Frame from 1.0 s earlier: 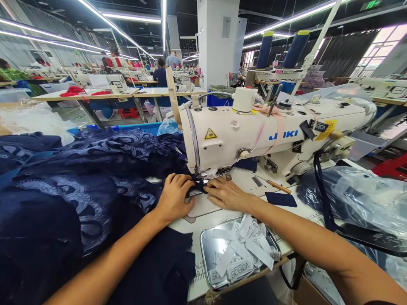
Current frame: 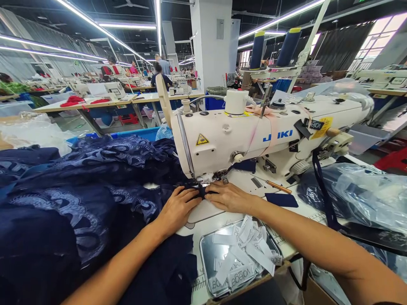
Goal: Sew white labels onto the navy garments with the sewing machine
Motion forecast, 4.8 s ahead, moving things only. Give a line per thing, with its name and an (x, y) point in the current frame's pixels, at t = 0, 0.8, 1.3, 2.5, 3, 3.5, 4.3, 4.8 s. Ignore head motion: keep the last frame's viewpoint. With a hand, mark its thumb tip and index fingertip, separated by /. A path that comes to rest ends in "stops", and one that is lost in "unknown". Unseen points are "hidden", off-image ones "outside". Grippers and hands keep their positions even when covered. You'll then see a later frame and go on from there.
navy lace garment: (132, 199) (135, 195) (135, 199) (132, 188) (135, 190) (139, 186) stops
navy lace garment: (83, 229) (83, 229) (83, 229) (83, 229) (83, 229) (83, 229) (104, 246) (71, 273)
small navy fabric tab: hidden hidden hidden (206, 192) (202, 192) (211, 189) (215, 192) (215, 192)
left hand: (193, 203)/(203, 201) (189, 197)/(201, 193) (192, 196)/(190, 195) (190, 189)/(195, 183) (192, 186)/(192, 185) (155, 276)/(171, 265) (210, 199)/(207, 207) (206, 210)/(203, 216)
right hand: (211, 201)/(206, 200) (208, 203)/(203, 192) (207, 195)/(208, 183) (217, 199)/(214, 200) (214, 198)/(212, 199) (216, 197)/(216, 188) (211, 243)/(213, 246) (211, 213)/(210, 214)

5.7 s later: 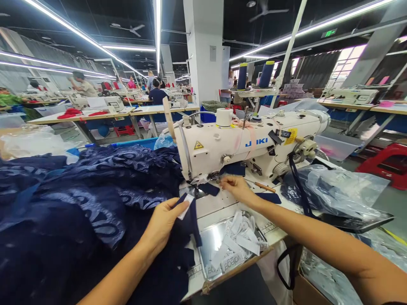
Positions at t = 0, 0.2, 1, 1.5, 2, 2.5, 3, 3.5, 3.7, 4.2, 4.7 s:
navy lace garment: (105, 233) (116, 211) (115, 226) (114, 228) (115, 228) (115, 228) (115, 229) (111, 232) (115, 230) stops
small navy fabric tab: (209, 189) (209, 189) (211, 190) (202, 190) (200, 190) (204, 187) (205, 187) (197, 191) stops
left hand: (190, 202)/(190, 205) (182, 192)/(185, 194) (197, 208)/(195, 214) (194, 207)/(194, 211) (196, 206)/(196, 209) (197, 207)/(196, 212) (196, 208)/(195, 213) (192, 212)/(197, 213) (195, 207)/(199, 210) (197, 205)/(200, 207) (198, 201)/(200, 204)
right hand: (222, 182)/(220, 185) (236, 170)/(234, 166) (217, 198)/(216, 192) (205, 200)/(208, 203) (203, 200)/(205, 206) (204, 207)/(199, 207) (206, 208)/(201, 210) (209, 200)/(202, 201) (210, 197)/(201, 196) (211, 195)/(201, 194) (209, 192)/(200, 192)

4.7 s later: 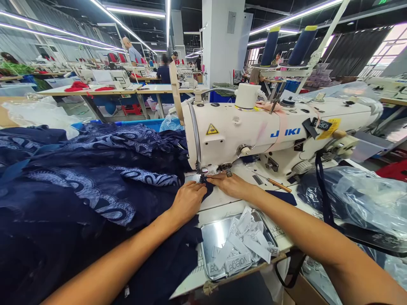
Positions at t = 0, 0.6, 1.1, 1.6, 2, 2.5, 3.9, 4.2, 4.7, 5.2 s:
navy lace garment: (114, 212) (110, 208) (112, 206) (114, 204) (113, 203) (111, 201) (109, 188) (111, 187) (117, 190) (110, 192)
left hand: (204, 191)/(205, 195) (183, 190)/(188, 189) (193, 190)/(198, 187) (198, 191)/(203, 192) (192, 192)/(204, 192) (191, 191)/(203, 190) (195, 182)/(196, 178) (194, 182)/(196, 178) (194, 178)/(196, 175) (179, 205)/(183, 208)
right hand: (215, 183)/(205, 181) (213, 193)/(207, 187) (210, 194)/(203, 188) (211, 192)/(205, 191) (211, 194)/(205, 191) (208, 196)/(205, 190) (220, 188)/(218, 192) (217, 191)/(216, 193) (215, 190)/(213, 192) (221, 181)/(217, 179)

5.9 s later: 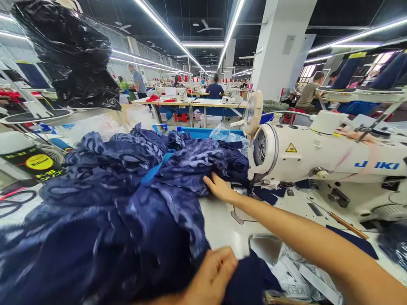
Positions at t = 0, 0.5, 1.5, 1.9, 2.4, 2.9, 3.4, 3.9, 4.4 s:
navy lace garment: (181, 174) (183, 160) (208, 166) stops
navy lace garment: (146, 246) (167, 225) (194, 197) (205, 208) (203, 207) (200, 204) (199, 206) (197, 200) (198, 198)
white label: hidden hidden hidden hidden hidden (304, 219) (277, 210) (273, 212) (271, 212)
right hand: (203, 179)/(204, 174) (211, 170)/(209, 168) (294, 224)/(293, 227) (303, 238)/(299, 235) (291, 247)/(285, 249) (308, 217)/(303, 221) (278, 202)/(276, 208) (279, 205)/(278, 205) (278, 205)/(279, 207)

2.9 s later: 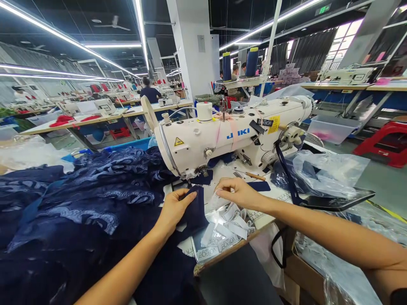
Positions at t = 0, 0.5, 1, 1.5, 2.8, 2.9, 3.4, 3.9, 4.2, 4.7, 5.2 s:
navy lace garment: (111, 237) (108, 241) (105, 236) (107, 232) (106, 235) (109, 236) (109, 227) (112, 235) (110, 236) (112, 233) (114, 230)
white label: (214, 197) (192, 200) (189, 204) (188, 205) hidden hidden hidden hidden hidden hidden hidden
small navy fabric tab: (201, 179) (201, 179) (201, 179) (201, 179) (203, 184) (203, 184) (205, 180) (197, 182) (195, 191) (194, 192) (197, 189)
left hand: (200, 193)/(197, 197) (197, 199)/(195, 204) (195, 200)/(195, 207) (195, 200)/(195, 204) (192, 198)/(191, 204) (191, 201)/(190, 206) (188, 199)/(189, 205) (188, 200)/(188, 206) (187, 200)/(189, 199) (190, 200)/(192, 200) (191, 200)/(192, 204)
right hand: (215, 194)/(215, 198) (193, 193)/(193, 199) (192, 196)/(194, 196) (188, 197)/(194, 197) (215, 190)/(215, 188) (216, 193)/(215, 188) (216, 192)/(218, 191) (200, 192)/(204, 195) (196, 192)/(198, 196) (196, 194)/(197, 198) (200, 197)/(194, 199)

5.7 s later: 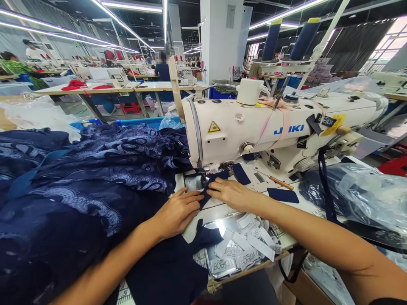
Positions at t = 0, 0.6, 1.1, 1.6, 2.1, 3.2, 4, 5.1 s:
navy lace garment: (108, 220) (113, 217) (114, 217) (116, 215) (114, 214) (118, 212) (114, 210) (113, 209)
small navy fabric tab: (213, 180) (207, 182) (206, 181) (207, 180) (205, 182) (205, 181) (204, 181) hidden
left hand: (198, 210)/(199, 212) (204, 198)/(207, 201) (206, 196)/(207, 198) (206, 191)/(208, 193) (204, 197)/(203, 196) (204, 189)/(203, 193) (192, 194)/(205, 191) (197, 185)/(196, 184)
right hand: (217, 196)/(209, 195) (218, 186)/(207, 183) (218, 183)/(207, 180) (218, 181)/(206, 178) (216, 183)/(207, 178) (213, 188)/(208, 189) (213, 193)/(207, 189) (209, 190)/(207, 175)

